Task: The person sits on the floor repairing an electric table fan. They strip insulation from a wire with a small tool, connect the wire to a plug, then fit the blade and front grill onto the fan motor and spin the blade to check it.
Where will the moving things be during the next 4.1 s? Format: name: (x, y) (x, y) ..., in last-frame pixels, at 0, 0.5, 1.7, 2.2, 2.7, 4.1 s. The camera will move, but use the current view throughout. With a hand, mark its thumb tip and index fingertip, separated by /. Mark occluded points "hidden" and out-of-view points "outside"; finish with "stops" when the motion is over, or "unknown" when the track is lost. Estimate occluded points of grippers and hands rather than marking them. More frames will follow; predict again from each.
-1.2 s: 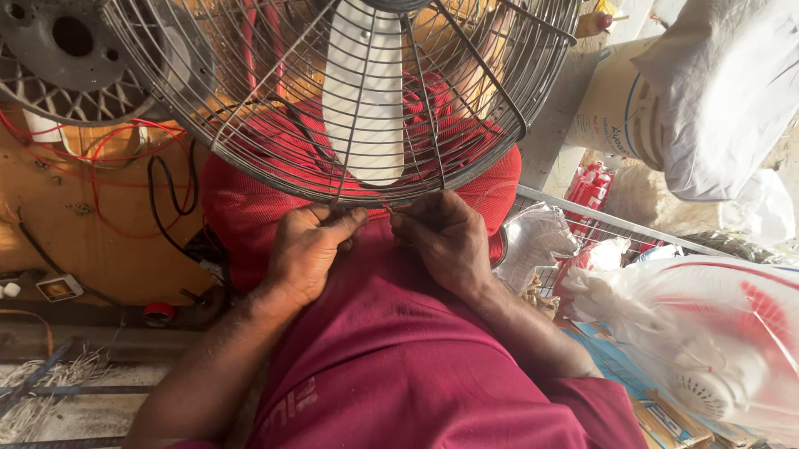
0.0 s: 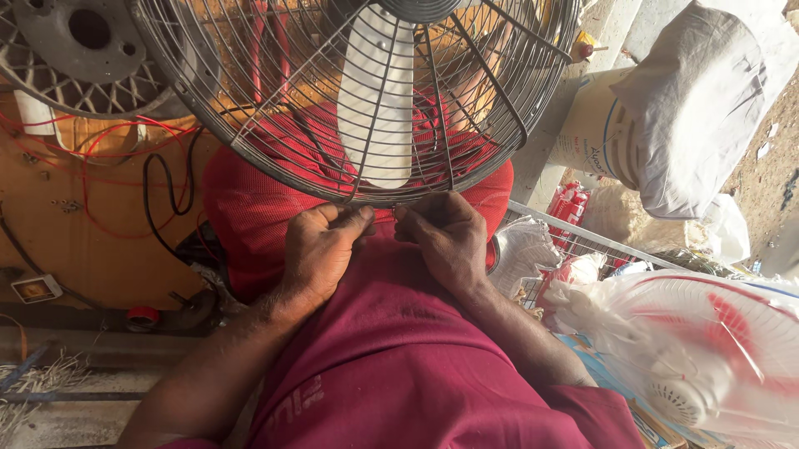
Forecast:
electric fan with black wire grill: (375, 72) (371, 55) (404, 31) (402, 24) (393, 13) outside
left hand: (366, 210)/(371, 218) (354, 183)/(367, 194) (420, 128)/(432, 132) (415, 114)/(426, 108) (413, 117)/(419, 130) (160, 83)/(128, 55)
right hand: (403, 211)/(412, 212) (408, 195)/(402, 185) outside unknown

